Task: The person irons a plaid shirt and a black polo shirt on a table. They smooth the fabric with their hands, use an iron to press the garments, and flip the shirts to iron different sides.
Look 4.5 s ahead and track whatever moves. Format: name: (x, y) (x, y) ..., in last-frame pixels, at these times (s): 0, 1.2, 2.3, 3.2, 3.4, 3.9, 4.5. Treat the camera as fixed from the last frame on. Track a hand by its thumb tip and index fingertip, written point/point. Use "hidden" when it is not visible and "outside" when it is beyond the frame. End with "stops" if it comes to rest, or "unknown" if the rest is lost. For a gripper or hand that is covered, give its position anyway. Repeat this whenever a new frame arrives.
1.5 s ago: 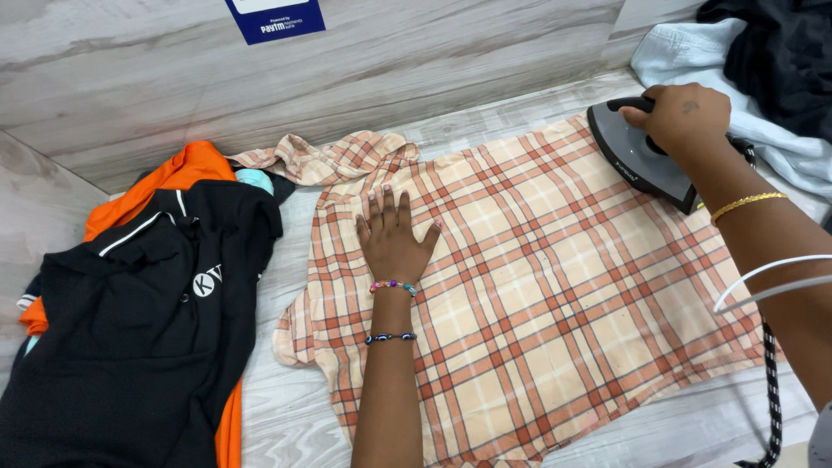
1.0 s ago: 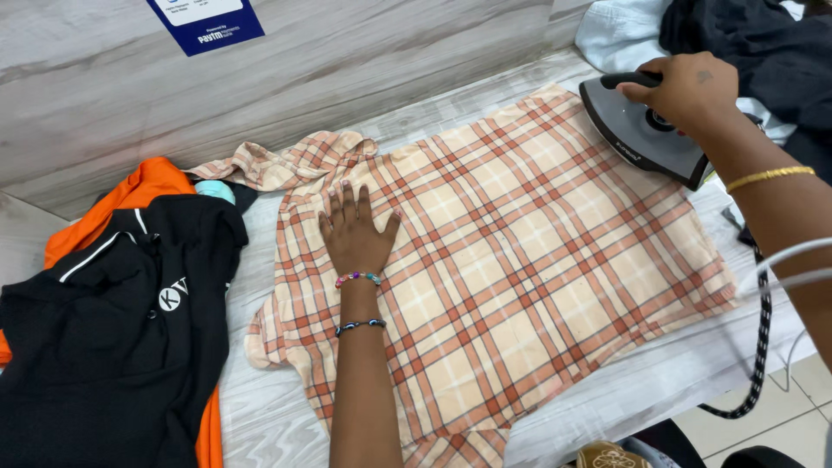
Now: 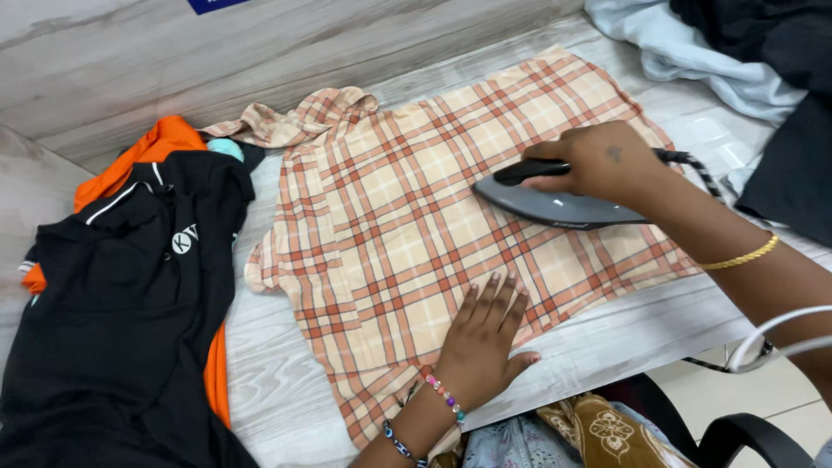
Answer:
grey and black electric iron: (566, 198) (414, 240) (411, 174) (499, 139) (518, 130) (576, 113) (599, 100)
left hand: (543, 358)/(522, 289) (401, 315)/(338, 289) (356, 195)/(318, 168) (360, 201)/(324, 178) (359, 201)/(324, 178) (359, 200)/(324, 178) (508, 149)/(474, 113)
right hand: (529, 189)/(533, 150) (397, 247)/(384, 216) (382, 163)/(395, 139) (467, 111)/(491, 102) (485, 104)/(510, 92) (547, 82)/(572, 73) (575, 63)/(602, 55)

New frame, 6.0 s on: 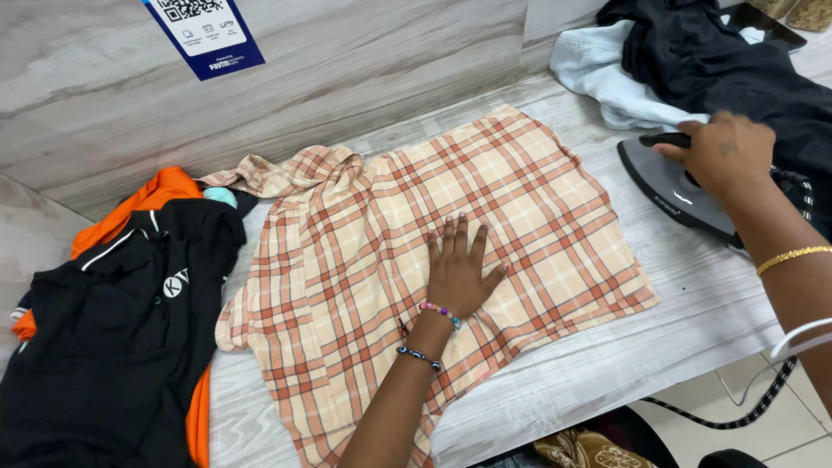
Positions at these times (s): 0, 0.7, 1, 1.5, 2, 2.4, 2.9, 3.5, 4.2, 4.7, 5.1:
peach plaid shirt: (435, 260) (463, 317) (487, 296) (476, 246) (495, 268) (565, 216) outside (814, 83) (428, 164) stops
left hand: (506, 264)/(482, 222) (364, 372)/(344, 320) (357, 318)/(351, 291) (385, 322)/(384, 282) (412, 337)/(431, 271) (450, 213)/(465, 203) outside (616, 152)/(607, 116) (464, 262)/(442, 231) (441, 283)/(415, 255) (220, 362)/(169, 350)
right hand: (653, 151)/(684, 128) (545, 298)/(542, 248) (620, 250)/(625, 242) (629, 258)/(634, 228) (594, 298)/(573, 255) (665, 271)/(654, 226) outside (785, 223)/(820, 176) (504, 175)/(497, 149) (506, 184)/(536, 162) (269, 369)/(233, 339)

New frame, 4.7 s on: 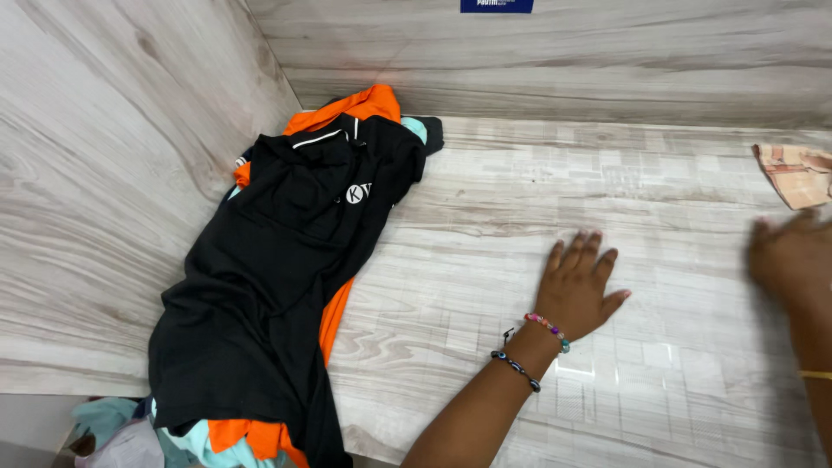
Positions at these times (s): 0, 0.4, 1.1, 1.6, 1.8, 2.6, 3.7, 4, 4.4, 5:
black polo shirt: (273, 273) (273, 273) (361, 286) (632, 327) (601, 312) (539, 267) (528, 261) stops
left hand: (624, 292)/(609, 250) (388, 248)/(359, 217) (568, 282)/(551, 296) (633, 324)/(601, 266) (548, 271)/(533, 226) (722, 245)/(696, 186) (756, 357)/(769, 312) (755, 364)/(789, 332) (735, 331)/(758, 318) (742, 343)/(774, 311)
right hand: (751, 227)/(809, 219) (425, 277)/(409, 236) (504, 259)/(509, 260) (783, 249)/(794, 227) (818, 267)/outside (792, 293)/outside outside outside (792, 249)/outside (796, 224)/outside

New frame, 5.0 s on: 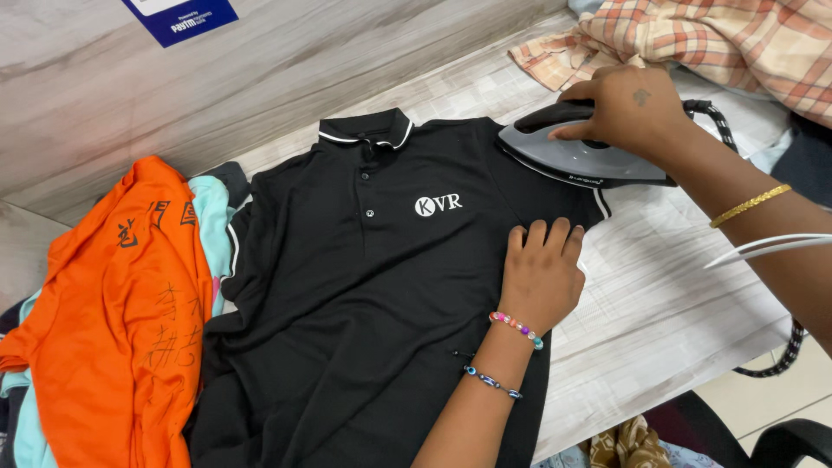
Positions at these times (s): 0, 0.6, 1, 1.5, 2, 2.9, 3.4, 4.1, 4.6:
grey and black electric iron: (585, 149) (600, 137) (692, 137) (692, 137) (692, 137) (692, 137) (692, 137) (606, 226) (630, 230)
black polo shirt: (377, 296) (377, 296) (377, 296) (377, 329) (363, 300) (420, 199) stops
left hand: (574, 267)/(577, 228) (574, 263)/(573, 262) (566, 265)/(579, 263) (482, 424)/(446, 353) (245, 224)/(242, 214) (524, 268)/(519, 219) (587, 336)/(583, 281) (608, 359)/(596, 312) (604, 363)/(592, 313)
right hand: (554, 145)/(571, 100) (571, 117)/(601, 80) (627, 126)/(662, 55) (584, 322)/(551, 273) (536, 350)/(514, 371) (600, 264)/(607, 207) (693, 116)/(726, 68) (585, 219)/(583, 173) (617, 211)/(620, 167)

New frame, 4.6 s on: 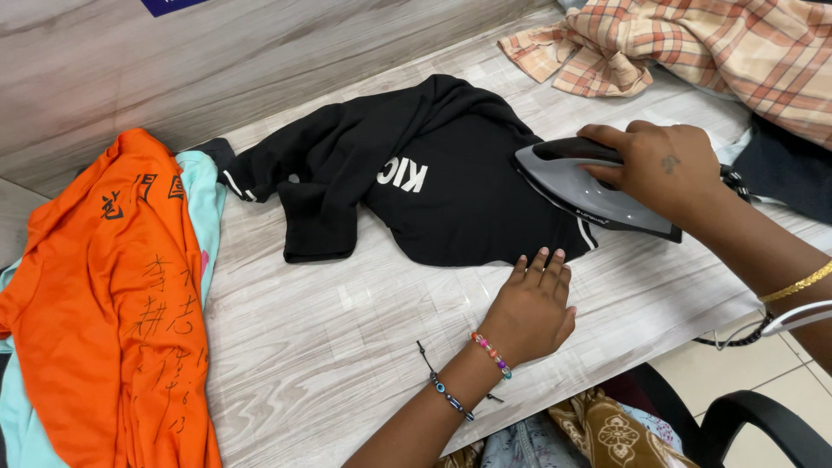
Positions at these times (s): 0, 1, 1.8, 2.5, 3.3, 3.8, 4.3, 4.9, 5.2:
grey and black electric iron: (595, 189) (541, 222) (532, 187) (654, 184) (651, 162) stops
black polo shirt: (403, 169) (403, 169) (403, 169) (403, 169) (464, 246) (443, 306) (463, 335) (280, 289) (292, 273)
left hand: (572, 311)/(562, 268) (461, 238)/(461, 208) (456, 243)/(458, 210) (456, 248)/(455, 214) (370, 276)/(326, 246) (369, 217)/(343, 210) (406, 276)/(380, 258) (404, 236)/(357, 196) (403, 287)/(398, 240)
right hand: (585, 172)/(588, 131) (577, 205)/(531, 208) (539, 175)/(517, 184) (656, 184)/(637, 189) (504, 349)/(467, 297) outside (321, 241)/(291, 197) (471, 188)/(452, 171) (402, 208)/(371, 195)

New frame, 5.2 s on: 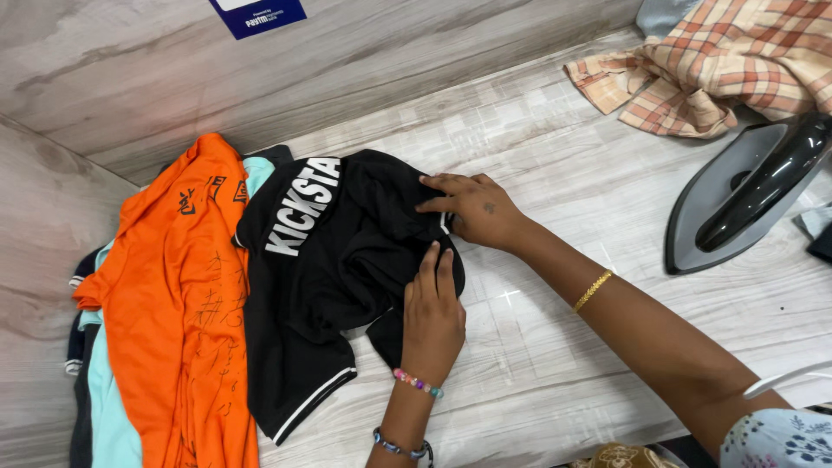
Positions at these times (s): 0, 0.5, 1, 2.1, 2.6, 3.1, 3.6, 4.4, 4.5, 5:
grey and black electric iron: (746, 195) (746, 195) (746, 195) (719, 219) (545, 234) (557, 211) (567, 232) (647, 186) stops
black polo shirt: (345, 273) (381, 284) (377, 295) (395, 297) (395, 297) (395, 297) (395, 297) (395, 297) (395, 297) (358, 305)
left hand: (448, 300)/(448, 254) (389, 339)/(385, 306) (463, 339)/(472, 323) (583, 361)/(545, 300) (580, 374)/(546, 320) (579, 360)/(543, 309) (577, 355)/(552, 313) (503, 356)/(478, 308) (478, 371)/(448, 313) (271, 313)/(275, 296)
right hand: (454, 222)/(426, 208) (559, 264)/(529, 253) (511, 219)/(523, 208) (731, 240)/(724, 202) (497, 218)/(497, 186) (514, 188)/(521, 157) (524, 221)/(522, 189) (563, 175)/(570, 131) (541, 271)/(525, 213) (466, 378)/(470, 376)

